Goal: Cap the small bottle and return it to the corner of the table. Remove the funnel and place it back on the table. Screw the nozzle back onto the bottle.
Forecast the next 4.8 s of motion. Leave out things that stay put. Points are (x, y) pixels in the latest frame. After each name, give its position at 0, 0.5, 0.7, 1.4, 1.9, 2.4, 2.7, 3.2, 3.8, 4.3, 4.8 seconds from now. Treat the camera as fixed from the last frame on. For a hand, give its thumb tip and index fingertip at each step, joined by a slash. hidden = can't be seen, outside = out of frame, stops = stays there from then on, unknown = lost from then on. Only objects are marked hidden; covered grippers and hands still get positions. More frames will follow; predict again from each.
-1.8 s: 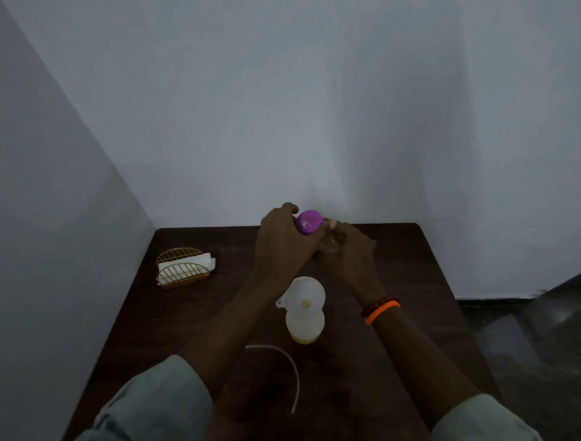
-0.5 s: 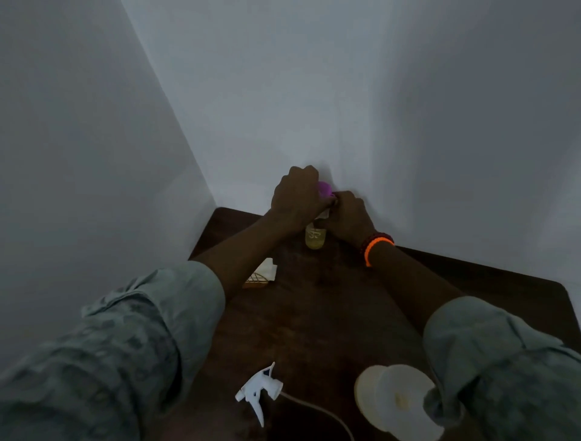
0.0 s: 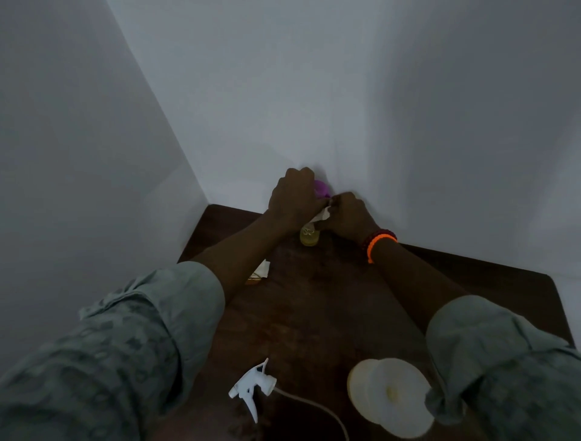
white plastic funnel: (399, 396) (399, 396) (399, 396) (408, 388) (412, 351) (357, 267) (348, 257) stops
white spray nozzle with tube: (253, 384) (253, 384) (253, 384) (253, 384) (253, 384) (253, 384) (253, 384) (253, 384) (260, 380) (261, 381) (263, 372)
left hand: (330, 201)/(306, 187) (355, 319)/(345, 319) (370, 377)/(367, 386) (378, 376)/(384, 376) (375, 336)/(384, 333) (335, 267)/(336, 260) (329, 256)/(331, 252) (325, 265)/(326, 262) (264, 390)/(257, 360) (260, 391)/(252, 372) (269, 383)/(256, 366)
right hand: (314, 226)/(331, 209) (397, 302)/(396, 305) (427, 361)/(419, 358) (445, 390)/(430, 384) (455, 348)/(437, 334) (377, 266)/(373, 256) (363, 256)/(362, 249) (364, 258)/(367, 249) outside outside outside/(377, 437)

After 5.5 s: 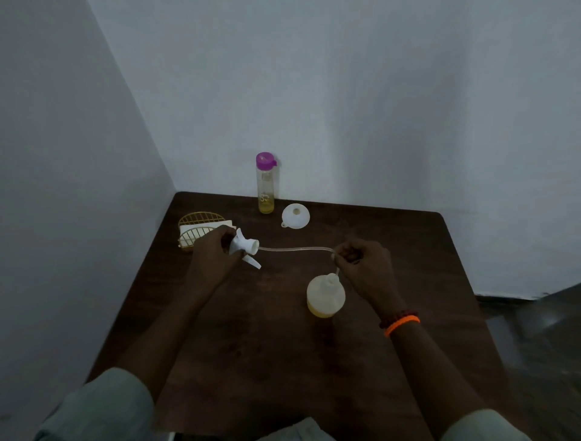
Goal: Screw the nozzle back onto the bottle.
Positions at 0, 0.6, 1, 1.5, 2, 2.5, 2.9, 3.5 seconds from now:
white spray nozzle with tube: (244, 246) (285, 260) (335, 265) (337, 274) stops
left hand: (242, 252)/(238, 237) (293, 270)/(296, 251) (338, 277)/(341, 260) (345, 286)/(334, 273) (337, 286)/(341, 270) (342, 289)/(344, 268) (343, 289)/(342, 266) (338, 289)/(344, 270)
right hand: (335, 257)/(335, 255) (326, 296)/(333, 277) (325, 295)/(334, 284) stops

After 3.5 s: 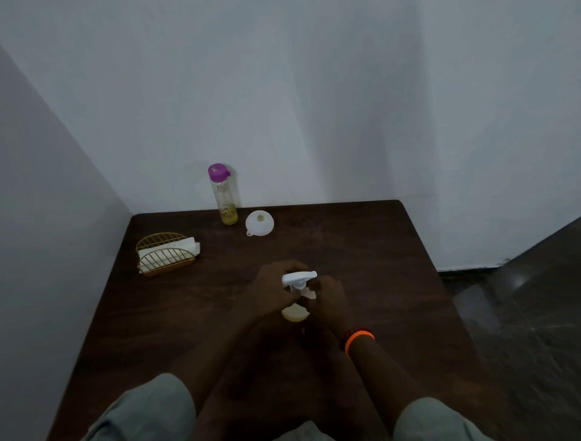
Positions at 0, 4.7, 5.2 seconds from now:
white spray nozzle with tube: (299, 279) (307, 207) (301, 186)
translucent spray bottle body: (298, 307) (305, 232) (300, 208)
right hand: (294, 297)/(306, 289) (308, 217)/(299, 204) (310, 194)/(301, 177)

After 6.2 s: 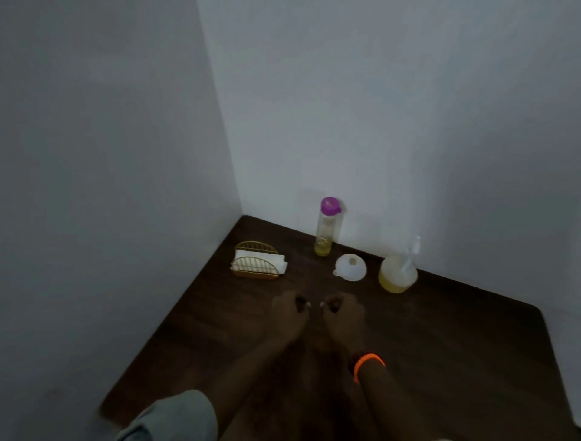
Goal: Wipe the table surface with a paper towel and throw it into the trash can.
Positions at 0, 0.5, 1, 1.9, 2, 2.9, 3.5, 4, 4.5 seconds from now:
white paper towel: (260, 261) (260, 261) (259, 261) (253, 253) (253, 250) (316, 321) (331, 297) (335, 356) (294, 345)
left hand: (309, 302)/(305, 301) (228, 252)/(228, 250) (239, 251)/(237, 252) (229, 241)/(228, 239) (228, 237)/(229, 237) (322, 290)/(323, 287) (319, 285)/(318, 283) (297, 341)/(299, 331) (255, 335)/(258, 334)
right hand: (323, 305)/(325, 302) (287, 261)/(286, 257) (286, 257)/(286, 255) (286, 249)/(284, 247) (287, 246)/(282, 244) (339, 328)/(332, 293) (348, 304)/(349, 297) (343, 366)/(345, 344) (272, 353)/(285, 327)

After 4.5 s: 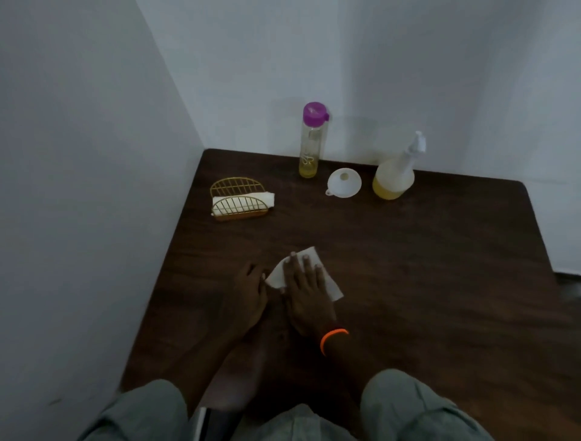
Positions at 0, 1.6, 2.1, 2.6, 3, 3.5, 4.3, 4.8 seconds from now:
white paper towel: (304, 275) (361, 322) (369, 346) (333, 382) (365, 390) (363, 406) (385, 437) (493, 363)
left hand: (263, 277)/(265, 274) (301, 322)/(296, 306) (308, 356)/(302, 338) (308, 372)/(291, 342) (353, 393)/(341, 378) (350, 385)/(338, 377) unknown
right hand: (285, 287)/(290, 260) (352, 347)/(366, 308) (354, 374)/(369, 333) (321, 419)/(331, 368) (377, 402)/(374, 379) (389, 426)/(397, 421) outside/(399, 434) (525, 386)/(527, 386)

